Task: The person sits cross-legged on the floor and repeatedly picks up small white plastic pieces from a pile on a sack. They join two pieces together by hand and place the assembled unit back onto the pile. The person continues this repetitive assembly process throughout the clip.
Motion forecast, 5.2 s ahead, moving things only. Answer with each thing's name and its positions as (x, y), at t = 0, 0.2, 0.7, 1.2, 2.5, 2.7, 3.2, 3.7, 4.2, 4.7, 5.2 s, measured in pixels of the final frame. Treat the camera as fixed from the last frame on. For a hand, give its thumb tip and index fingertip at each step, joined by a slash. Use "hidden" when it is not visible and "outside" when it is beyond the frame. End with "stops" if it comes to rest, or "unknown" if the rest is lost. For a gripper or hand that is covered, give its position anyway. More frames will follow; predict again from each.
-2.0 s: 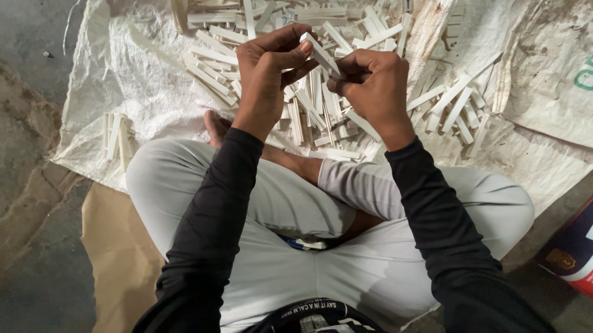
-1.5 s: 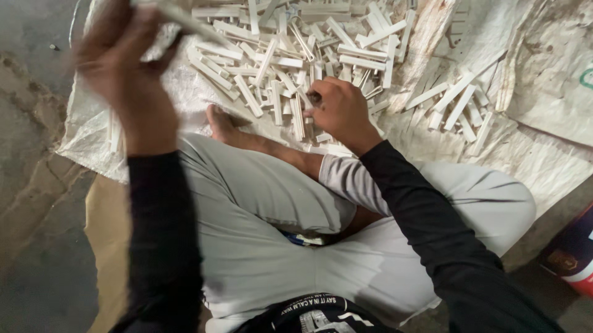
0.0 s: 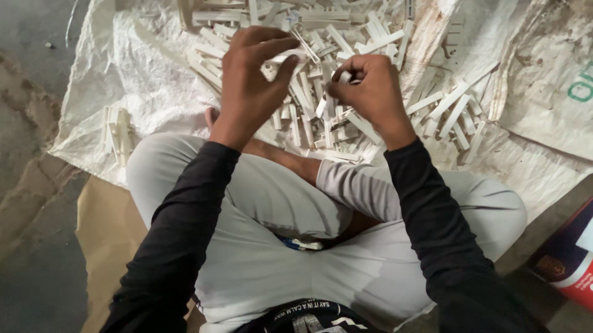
grooved white plastic piece: (345, 78) (344, 70) (342, 69) (394, 16) (357, 48) (351, 51) (350, 46) (353, 49) (346, 55) (315, 76) (314, 77)
flat white plastic strip: hidden hidden hidden (308, 30) (291, 62) (302, 62) (297, 78) (300, 81) stops
left hand: (291, 61)/(292, 44) (290, 61)/(291, 45) (335, 98)/(342, 70) (304, 63)/(314, 42) (287, 76)/(303, 35) (299, 78)/(313, 38) (289, 48)/(318, 51) (292, 48)/(322, 56) (296, 55)/(322, 57) (290, 54)/(313, 55) (287, 53)/(320, 52)
right hand: (327, 83)/(333, 79) (347, 69)/(356, 39) (343, 71)/(341, 37) (412, 20)/(424, 27) (360, 54)/(375, 12) (354, 56)/(372, 11) (351, 55)/(376, 19) (359, 53)/(379, 32) (349, 57)/(369, 38) (309, 86)/(325, 63) (312, 86)/(323, 69)

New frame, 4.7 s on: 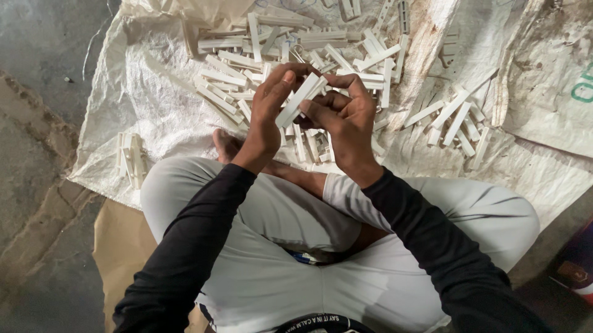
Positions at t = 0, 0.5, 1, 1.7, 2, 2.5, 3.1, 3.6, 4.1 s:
grooved white plastic piece: (313, 93) (312, 95) (302, 101) (315, 95) (322, 92) (327, 97) (319, 101) (284, 85) (289, 83)
flat white plastic strip: (296, 100) (298, 101) (298, 100) (312, 94) (320, 91) (326, 96) (319, 101) (284, 85) (289, 83)
left hand: (287, 75)/(311, 73) (284, 75)/(317, 71) (299, 87)/(312, 86) (319, 104)/(328, 88) (321, 100)/(331, 78) (320, 101)/(332, 110) (319, 99)/(332, 97) (284, 69)/(293, 65) (286, 71)/(299, 59)
right hand: (308, 103)/(323, 81) (311, 103)/(321, 86) (321, 86)/(318, 80) (324, 90)/(317, 72) (334, 87)/(326, 57) (335, 97)/(316, 80) (323, 90)/(315, 89) (315, 94)/(311, 66) (300, 112)/(296, 101)

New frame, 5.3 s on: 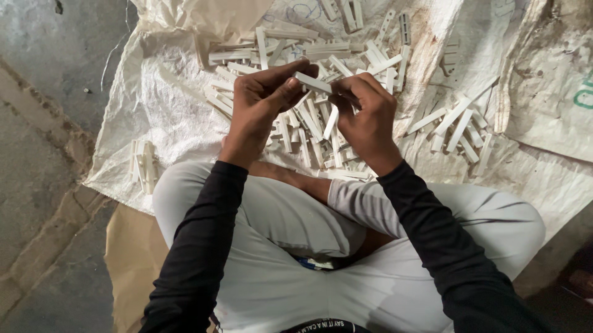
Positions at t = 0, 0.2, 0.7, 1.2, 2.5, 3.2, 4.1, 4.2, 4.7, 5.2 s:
grooved white plastic piece: (315, 83) (307, 85) (297, 106) (299, 97) (315, 86) hidden hidden hidden hidden hidden
flat white plastic strip: (315, 83) (308, 85) (297, 106) (300, 97) (316, 88) hidden (153, 173) stops
grooved white plastic piece: hidden hidden hidden hidden hidden hidden (383, 97) (404, 91) (406, 82) (403, 74)
left hand: (296, 81)/(302, 60) (286, 75)/(298, 65) (287, 75)/(297, 71) (281, 74)/(278, 52) (313, 100)/(313, 74) (121, 171)/(102, 147) (311, 113)/(301, 119) (340, 123)/(315, 120) (348, 123)/(334, 99) (361, 101)/(354, 99)
right hand: (336, 94)/(336, 87) (333, 98)/(329, 94) (301, 131)/(308, 120) (314, 118)/(315, 109) (308, 115)/(314, 104) (295, 162)/(277, 148) (396, 74)/(409, 57) (422, 67)/(447, 46) (435, 70)/(446, 73) (426, 61)/(439, 50)

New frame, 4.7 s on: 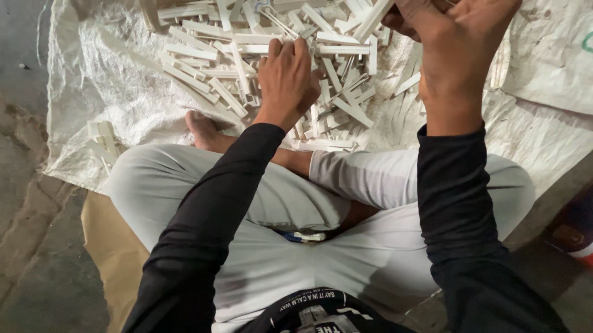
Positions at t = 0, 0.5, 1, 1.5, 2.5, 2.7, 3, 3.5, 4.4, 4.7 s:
grooved white plastic piece: (374, 19) (368, 7) outside outside outside outside outside (322, 33) (330, 38) (326, 40)
flat white plastic strip: hidden (321, 55) (298, 31) (300, 43) (299, 45) (301, 45) (309, 48) (304, 44) (325, 36) (321, 42)
left hand: (320, 77)/(301, 50) (326, 49)/(319, 48) (296, 24)/outside (291, 30)/(320, 1) (282, 22)/(318, 4) (284, 23)/(320, 5) (301, 33)/(323, 9) (289, 23)/(314, 12) (314, 45)/(330, 19) (310, 41)/(332, 32)
right hand: outside/(421, 2) outside outside outside outside outside outside (326, 28)/(339, 18) (327, 41)/(337, 9) (325, 37)/(328, 13)

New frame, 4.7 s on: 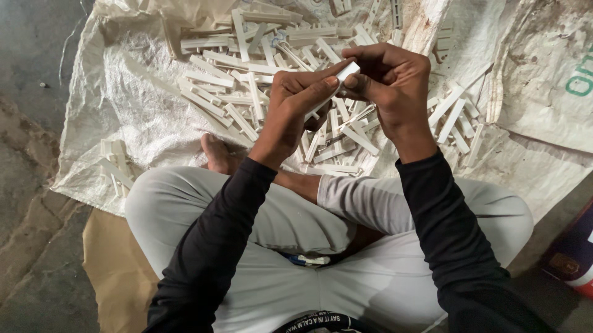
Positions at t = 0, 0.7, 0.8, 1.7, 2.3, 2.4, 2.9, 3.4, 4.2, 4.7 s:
grooved white plastic piece: (345, 77) (349, 65) (338, 78) (279, 112) (275, 121) (275, 122) stops
flat white plastic strip: (340, 79) (349, 65) (338, 78) (279, 112) (275, 121) (275, 122) stops
left hand: (332, 78)/(349, 69) (338, 72)/(352, 38) (323, 64)/(337, 29) (230, 31)/(266, 63) (211, 30)/(258, 64) (219, 30)/(262, 64) (215, 31)/(255, 64) (226, 32)/(256, 77) (225, 35)/(259, 73) (212, 36)/(259, 70)
right hand: (344, 75)/(347, 54) (356, 59)/(353, 41) (354, 57)/(354, 52) (297, 110)/(304, 120) (289, 120)/(289, 136) (290, 119)/(288, 137) (290, 121)/(300, 134) (293, 115)/(297, 135) (290, 127)/(297, 133) (292, 125)/(299, 136)

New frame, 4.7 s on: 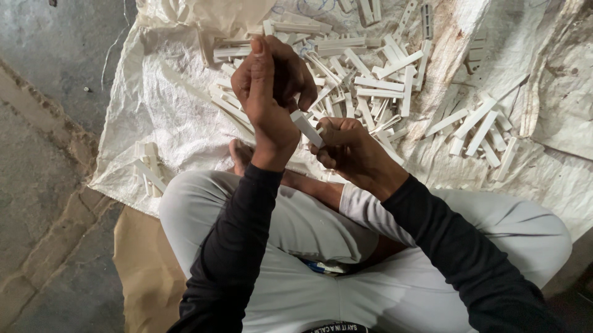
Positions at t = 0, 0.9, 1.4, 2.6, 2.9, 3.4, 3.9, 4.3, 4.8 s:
grooved white plastic piece: (308, 129) (308, 128) (302, 125) (207, 118) (103, 179) (139, 169) stops
flat white plastic strip: (308, 129) (308, 128) (302, 125) (207, 118) (103, 179) (139, 169) stops
grooved white plastic piece: hidden hidden hidden hidden hidden hidden (384, 88) (349, 104) (392, 80)
flat white plastic strip: hidden hidden hidden hidden hidden hidden hidden (335, 101) (302, 89)
left hand: (252, 46)/(294, 78) (247, 44)/(285, 68) (223, 36)/(278, 50) (234, 135)/(239, 123) (124, 184)/(129, 176) (131, 198)/(98, 188) (278, 116)/(269, 90) (332, 85)/(333, 64) (290, 68)/(299, 51)
right hand: (320, 131)/(326, 142) (327, 121)/(327, 141) (323, 124)/(323, 141) (324, 132)/(322, 133) (386, 85)/(389, 75) (375, 98)/(382, 88) (370, 92)/(375, 84) (339, 115)/(343, 104) (384, 76)/(392, 61)

